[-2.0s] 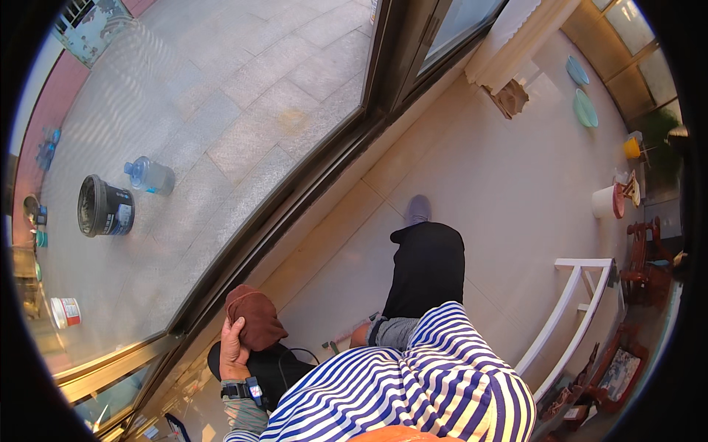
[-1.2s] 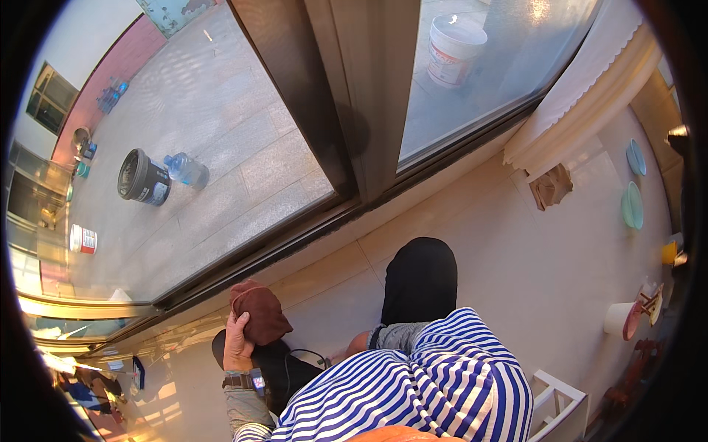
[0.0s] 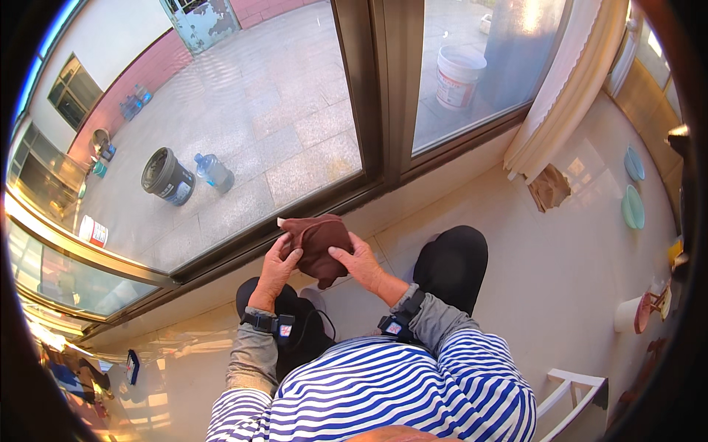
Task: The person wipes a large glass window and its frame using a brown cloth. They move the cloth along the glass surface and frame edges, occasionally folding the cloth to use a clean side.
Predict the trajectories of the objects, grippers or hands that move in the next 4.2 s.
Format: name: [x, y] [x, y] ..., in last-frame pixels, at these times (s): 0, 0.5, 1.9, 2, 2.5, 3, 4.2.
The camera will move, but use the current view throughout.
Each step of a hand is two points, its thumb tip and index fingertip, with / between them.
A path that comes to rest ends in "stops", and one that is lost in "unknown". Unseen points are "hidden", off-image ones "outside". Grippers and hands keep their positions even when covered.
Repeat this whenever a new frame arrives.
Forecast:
brown cloth: [321, 245] hidden [396, 193] [401, 183] [431, 82] [424, 163] outside
left hand: [295, 250]/[293, 232] [277, 258]/[276, 251] [264, 257]/[264, 252] [263, 256]/[263, 251] [253, 276]/[251, 266] [257, 270]/[256, 268] [264, 269]/[263, 268]
right hand: [332, 245]/[330, 231] outside [384, 196]/[389, 189] [386, 186]/[389, 179] [399, 92]/[403, 81] [409, 166]/[413, 156] outside

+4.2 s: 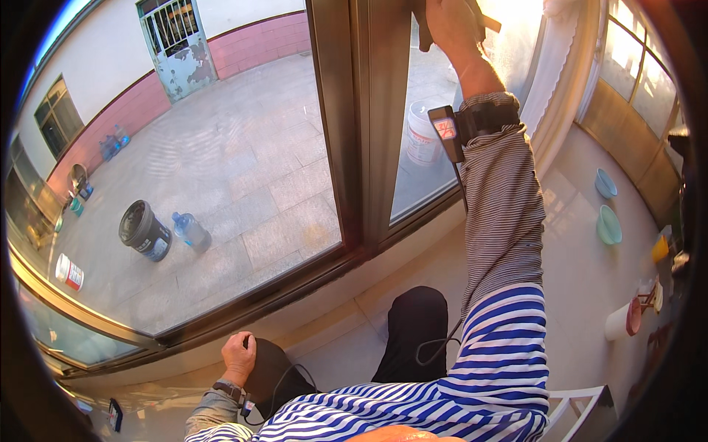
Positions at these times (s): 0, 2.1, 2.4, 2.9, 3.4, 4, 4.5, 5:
brown cloth: [448, 20] outside [375, 124] [374, 190] outside [370, 93] [367, 241] [301, 205]
right hand: outside outside [365, 135]/[358, 107] [364, 193]/[357, 181] unknown

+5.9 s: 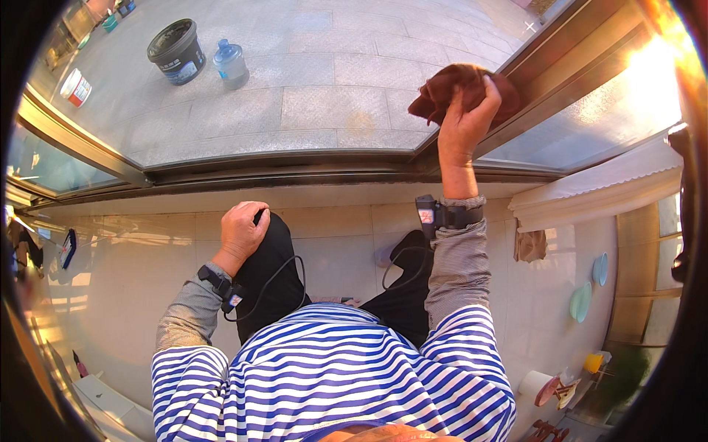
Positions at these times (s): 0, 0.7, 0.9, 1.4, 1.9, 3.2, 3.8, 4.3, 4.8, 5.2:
brown cloth: [459, 94] [400, 133] [441, 66] hidden [427, 93] hidden [336, 109] [317, 149] outside hidden
left hand: [267, 211]/[265, 208] [266, 209]/[264, 207] [265, 209]/[264, 208] [266, 209]/[264, 207] [268, 210]/[266, 208] [243, 215]/[241, 214] [239, 224]/[237, 221] [247, 219]/[245, 216] [242, 219]/[241, 217] [237, 221]/[235, 219]
right hand: [452, 85]/[482, 77] [399, 123]/[424, 115] [458, 43]/[493, 40] unknown

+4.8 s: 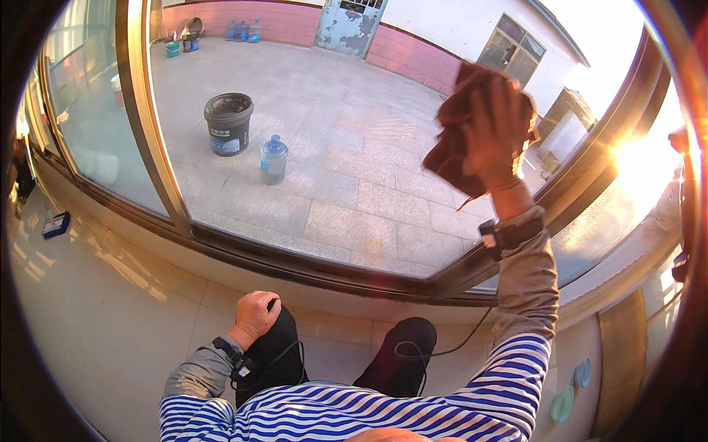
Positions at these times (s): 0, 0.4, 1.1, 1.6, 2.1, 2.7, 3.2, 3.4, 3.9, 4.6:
brown cloth: [478, 127] [566, 44] [317, 175] [286, 237] [451, 74] outside [275, 4] [231, 76] [223, 229] [285, 122]
left hand: [278, 301]/[277, 299] [274, 301]/[272, 299] [270, 303]/[268, 299] stops
right hand: [470, 123]/[475, 94] [557, 8]/[577, 1] [294, 189]/[286, 165] [278, 243]/[262, 234] [437, 72]/[430, 40] outside outside [194, 89]/[180, 53] [217, 236]/[208, 224] [271, 136]/[251, 114]

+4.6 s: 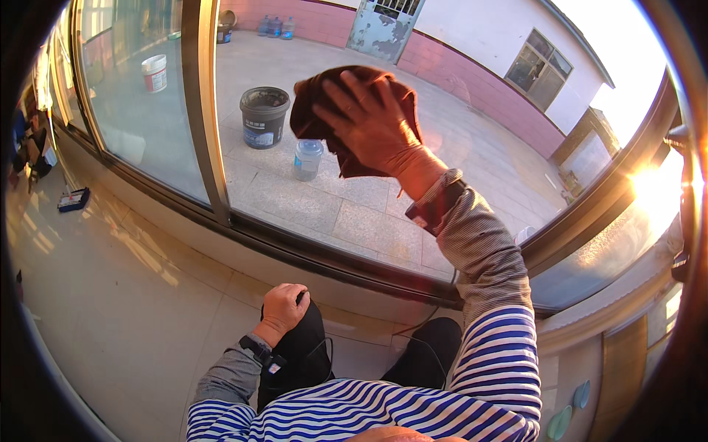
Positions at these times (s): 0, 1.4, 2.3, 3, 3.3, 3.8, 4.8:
brown cloth: [354, 119] outside [583, 147] [557, 176] [452, 112] [250, 79] [533, 237]
left hand: [307, 293]/[305, 290] [299, 293]/[296, 290] [282, 290]/[280, 287] [331, 276]/[329, 268] [308, 270]/[306, 262] [304, 267]/[302, 257] [295, 274]/[294, 268]
right hand: [338, 132]/[321, 107] outside [573, 124]/[597, 110] [550, 151]/[573, 141] [431, 93]/[466, 66] [228, 89]/[233, 63] [520, 233]/[533, 222]

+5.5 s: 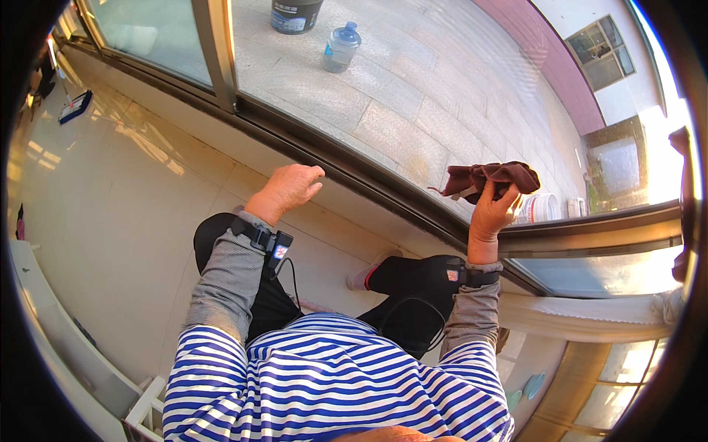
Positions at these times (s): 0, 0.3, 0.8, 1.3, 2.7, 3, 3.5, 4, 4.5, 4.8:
brown cloth: [490, 180] [387, 114] [250, 73] [325, 132] [459, 226] [409, 189] [300, 129] [313, 142] [267, 118] [261, 119]
left hand: [318, 186]/[319, 175] [320, 190]/[320, 177] [294, 186]/[291, 170] [284, 185]/[282, 167] [295, 194]/[298, 173] [293, 197]/[294, 178] [254, 155]/[248, 139] [268, 158]/[263, 143] [268, 155]/[263, 140] [260, 145]/[255, 131]
right hand: [491, 172]/[511, 172] [386, 106]/[395, 95] [249, 99]/[243, 82] [331, 154]/[329, 148] [461, 220]/[467, 220] [400, 185]/[412, 185] [289, 121]/[292, 131] [326, 133]/[324, 141] [276, 101]/[274, 112] [272, 104]/[268, 113]

